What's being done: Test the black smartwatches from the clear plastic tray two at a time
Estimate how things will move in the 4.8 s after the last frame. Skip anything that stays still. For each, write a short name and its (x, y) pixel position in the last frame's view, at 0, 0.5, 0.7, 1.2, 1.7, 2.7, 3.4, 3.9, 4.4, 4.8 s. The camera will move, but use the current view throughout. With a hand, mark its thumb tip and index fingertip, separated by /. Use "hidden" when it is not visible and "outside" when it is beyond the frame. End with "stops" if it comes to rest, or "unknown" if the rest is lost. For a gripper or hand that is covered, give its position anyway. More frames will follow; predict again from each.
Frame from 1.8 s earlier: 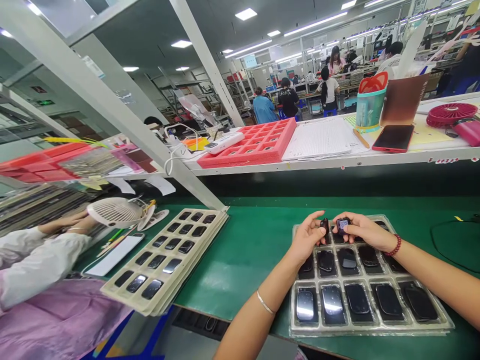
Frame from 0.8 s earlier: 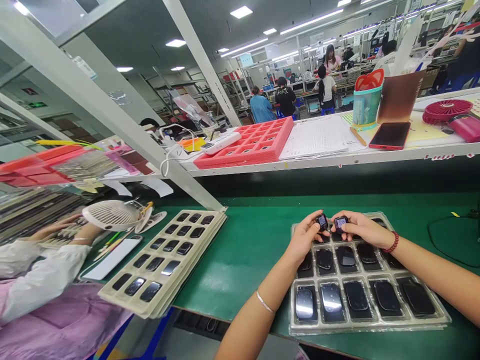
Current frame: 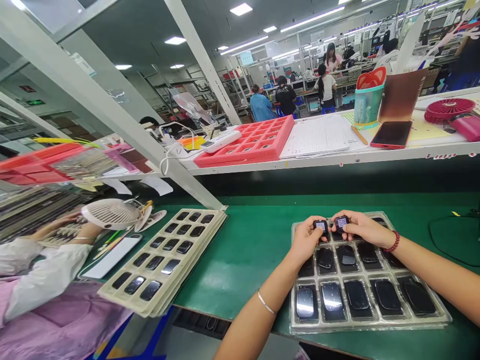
left hand: (325, 228)/(327, 222) (325, 228)/(327, 222) (325, 228)/(327, 222) (324, 225)/(327, 224) (325, 228)/(325, 220) (325, 228)/(325, 218) (317, 219)/(322, 216) (316, 217)/(325, 220) (322, 225)/(325, 217) (324, 233)/(325, 217)
right hand: (340, 229)/(331, 221) (339, 228)/(331, 221) (339, 228)/(331, 222) (338, 227)/(333, 223) (338, 225)/(332, 223) (340, 231)/(333, 223) (340, 232)/(332, 222) (341, 218)/(334, 224) stops

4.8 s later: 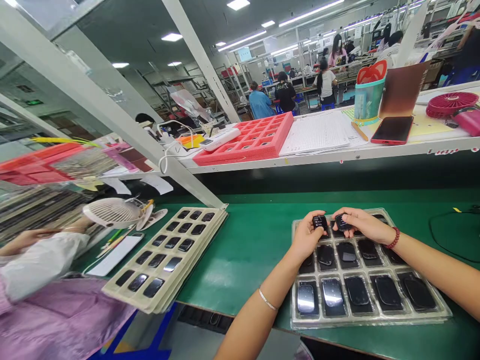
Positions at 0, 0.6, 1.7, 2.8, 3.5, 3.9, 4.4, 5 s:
right hand: (340, 217)/(334, 221) (340, 225)/(333, 221) (340, 225)/(333, 221) (343, 225)/(332, 216) (342, 228)/(332, 218) (341, 228)/(332, 219) (341, 228)/(333, 220) (340, 217)/(333, 220)

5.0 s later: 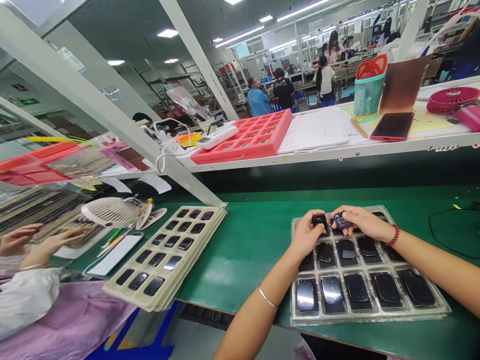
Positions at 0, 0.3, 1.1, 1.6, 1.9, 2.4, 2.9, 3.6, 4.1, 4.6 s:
right hand: (340, 214)/(332, 218) (338, 222)/(332, 219) stops

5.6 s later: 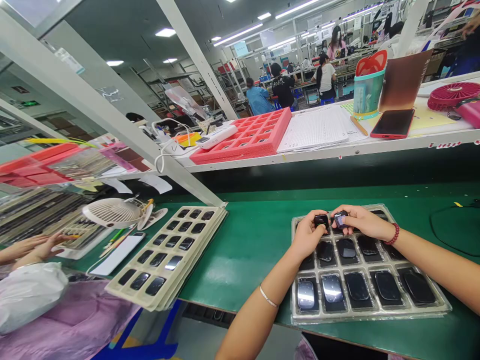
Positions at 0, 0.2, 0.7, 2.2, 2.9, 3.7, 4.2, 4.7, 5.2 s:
right hand: (338, 220)/(332, 218) (338, 221)/(331, 218) (338, 221)/(331, 218) (338, 221)/(331, 219) (338, 221)/(331, 219) (337, 216)/(331, 217) (337, 223)/(330, 216) (338, 217)/(330, 215) (341, 215)/(331, 201)

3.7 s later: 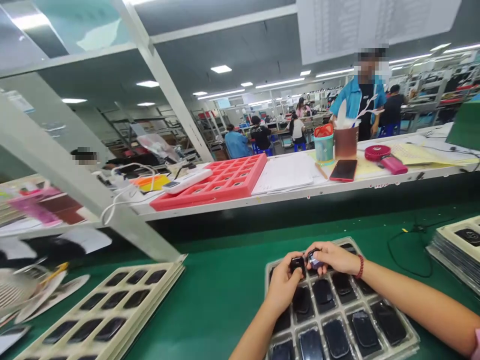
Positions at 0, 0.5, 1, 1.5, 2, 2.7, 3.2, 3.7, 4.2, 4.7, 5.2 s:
left hand: (301, 270)/(305, 257) (302, 268)/(304, 256) (303, 268)/(304, 256) (300, 262)/(297, 251) stops
right hand: (310, 256)/(306, 257) (311, 264)/(305, 256) (312, 256)/(305, 255) (314, 253)/(305, 240) (314, 261)/(304, 249) (316, 261)/(305, 247) (315, 256)/(307, 251) (319, 262)/(307, 250) (317, 261)/(305, 249) stops

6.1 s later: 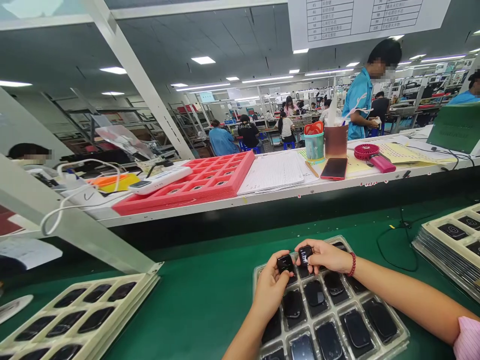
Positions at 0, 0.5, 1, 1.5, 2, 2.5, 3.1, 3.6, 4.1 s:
left hand: (291, 271)/(289, 253) (290, 272)/(289, 252) (291, 277)/(291, 254) (291, 277)/(291, 253) (291, 274)/(289, 252) (289, 280)/(291, 253) (290, 280)/(291, 253) (291, 280)/(291, 253) (293, 276)/(291, 254)

